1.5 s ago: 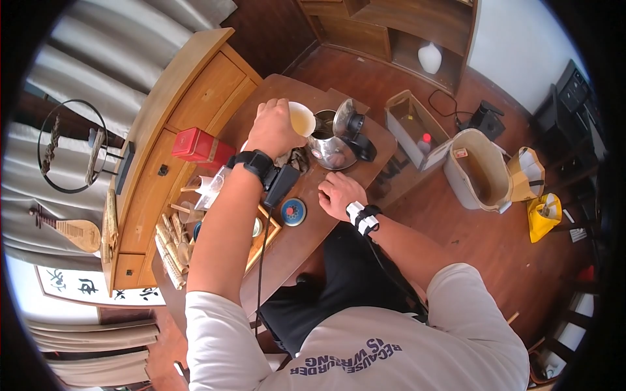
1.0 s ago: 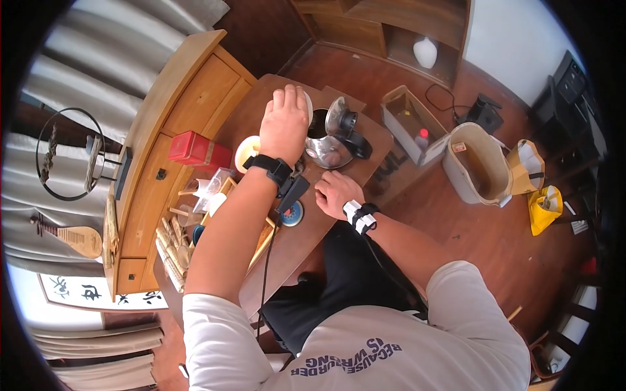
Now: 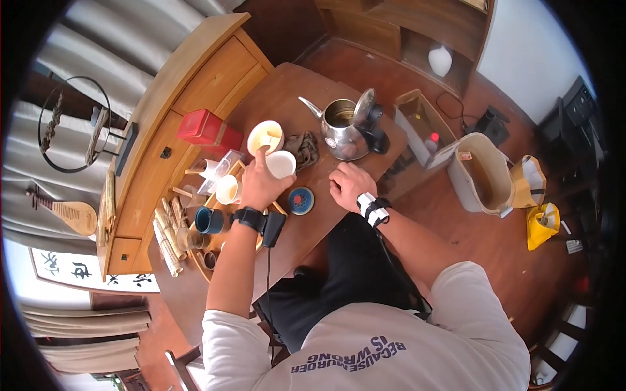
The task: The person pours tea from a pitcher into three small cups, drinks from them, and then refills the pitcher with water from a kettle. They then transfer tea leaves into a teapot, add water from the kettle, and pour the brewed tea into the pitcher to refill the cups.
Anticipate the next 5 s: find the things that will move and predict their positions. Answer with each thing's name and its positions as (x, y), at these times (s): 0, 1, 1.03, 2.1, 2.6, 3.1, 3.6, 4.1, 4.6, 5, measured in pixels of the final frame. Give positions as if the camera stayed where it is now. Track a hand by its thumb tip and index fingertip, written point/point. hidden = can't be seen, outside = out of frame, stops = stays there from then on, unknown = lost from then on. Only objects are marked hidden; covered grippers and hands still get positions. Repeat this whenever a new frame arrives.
left hand: (292, 177)/(266, 147) (235, 270)/(229, 259) (229, 274)/(222, 263) (212, 301)/(211, 298) stops
right hand: (334, 183)/(335, 180) (332, 183)/(330, 179) (332, 183)/(330, 179) (332, 260)/(334, 229) (321, 248)/(322, 230) (312, 240)/(319, 236) (315, 240)/(317, 230) stops

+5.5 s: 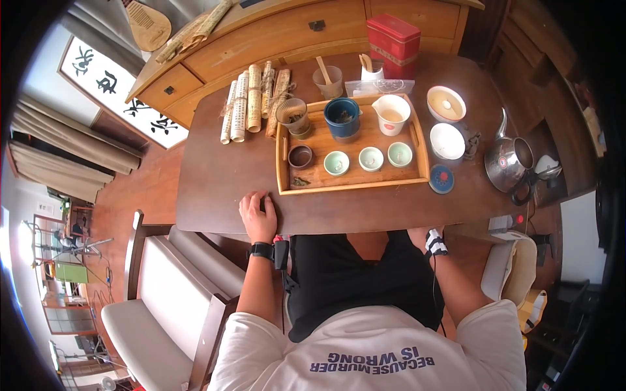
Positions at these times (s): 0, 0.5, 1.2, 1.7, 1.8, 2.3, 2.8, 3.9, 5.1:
blue ceramic brewing cup: (342, 117) (342, 117) (342, 117) (342, 117) (342, 117) (342, 117) (342, 117) (342, 115) (391, 97)
left hand: (266, 199)/(264, 192) (222, 234)/(241, 232) (401, 379)/(401, 374) (294, 135)/(260, 107) (301, 133)/(265, 104) (306, 122)/(277, 100) (336, 126)/(308, 85) (359, 127)/(323, 100) (375, 111)/(396, 81)

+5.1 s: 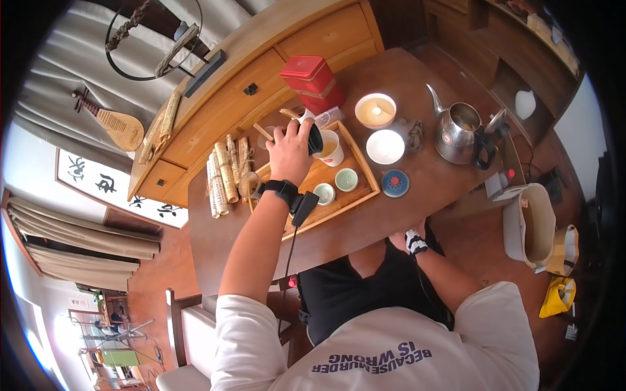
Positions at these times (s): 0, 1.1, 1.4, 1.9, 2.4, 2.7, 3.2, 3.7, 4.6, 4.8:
blue ceramic brewing cup: (310, 139) (314, 139) (315, 139) (314, 140) (287, 143) (283, 160) (282, 167) stops
left hand: (304, 156)/(309, 123) (303, 149)/(313, 121) (303, 151)/(313, 122) (304, 152)/(313, 123) (302, 153)/(275, 130) (300, 164)/(267, 150) (296, 174)/(264, 159) (258, 213)/(256, 204) (250, 253)/(250, 250) (250, 254)/(249, 251)
right hand: (387, 227)/(391, 213) (389, 226)/(390, 216) (389, 226)/(391, 216) (388, 225)/(390, 216) (389, 226)/(390, 218) (386, 228)/(389, 218) (388, 225)/(391, 216) (390, 227)/(393, 216) (497, 194)/(501, 190) (490, 161)/(505, 150)

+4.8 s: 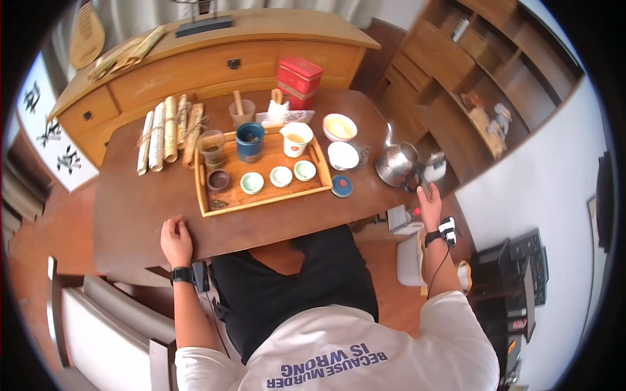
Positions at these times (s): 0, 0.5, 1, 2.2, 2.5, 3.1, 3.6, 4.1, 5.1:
stainless steel kettle: (398, 165) (397, 166) (375, 134) (268, 135) (270, 135) (274, 131) (275, 130) (277, 130) (269, 129)
right hand: (419, 187)/(429, 184) (412, 166)/(411, 174) (406, 133)/(403, 139) (266, 118)/(285, 121) (266, 118)/(287, 117) (269, 118)/(289, 112) (269, 118)/(290, 112) (271, 117)/(295, 110) (263, 120)/(285, 108)

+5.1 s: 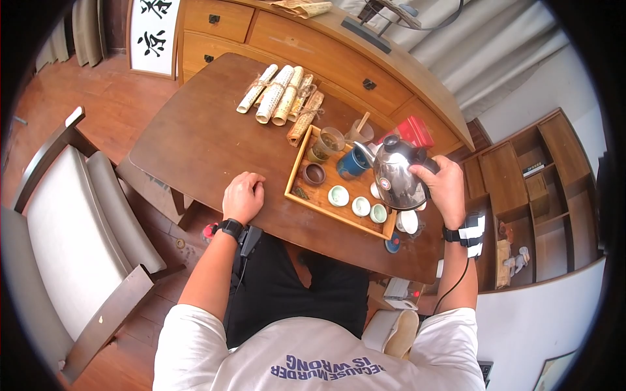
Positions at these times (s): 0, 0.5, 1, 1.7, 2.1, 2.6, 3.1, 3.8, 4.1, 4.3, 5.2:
stainless steel kettle: (401, 174) (401, 174) (407, 177) (451, 245) (438, 255) (437, 252) (442, 252) (442, 252) (442, 252) (442, 252) hidden
right hand: (412, 169)/(427, 171) (410, 169)/(426, 170) (437, 176)/(436, 183) (464, 255)/(460, 258) (449, 263)/(444, 266) (445, 267)/(447, 268) (414, 254)/(415, 254) (406, 253)/(407, 253) (407, 252)/(407, 252) (408, 252)/(409, 251) (382, 187)/(402, 174)

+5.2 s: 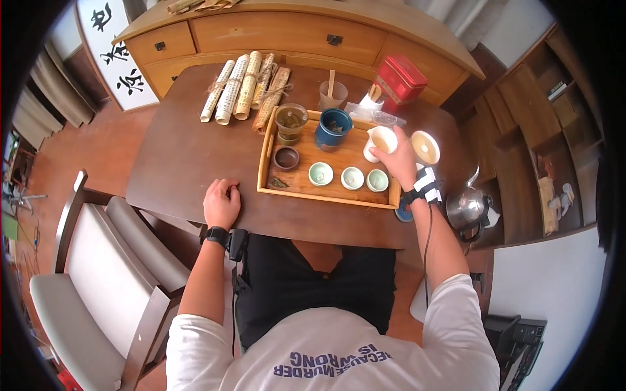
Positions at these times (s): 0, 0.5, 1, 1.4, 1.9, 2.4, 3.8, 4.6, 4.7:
white tea pitcher: (380, 144) (398, 148) (407, 169) stops
right hand: (373, 149)/(395, 127) (392, 156)/(410, 130) (405, 183)/(418, 150) (410, 183)/(420, 150) (411, 186)/(418, 155) (412, 187)/(417, 157) (414, 188)/(416, 158) (409, 186)/(420, 155) (402, 185)/(416, 154)

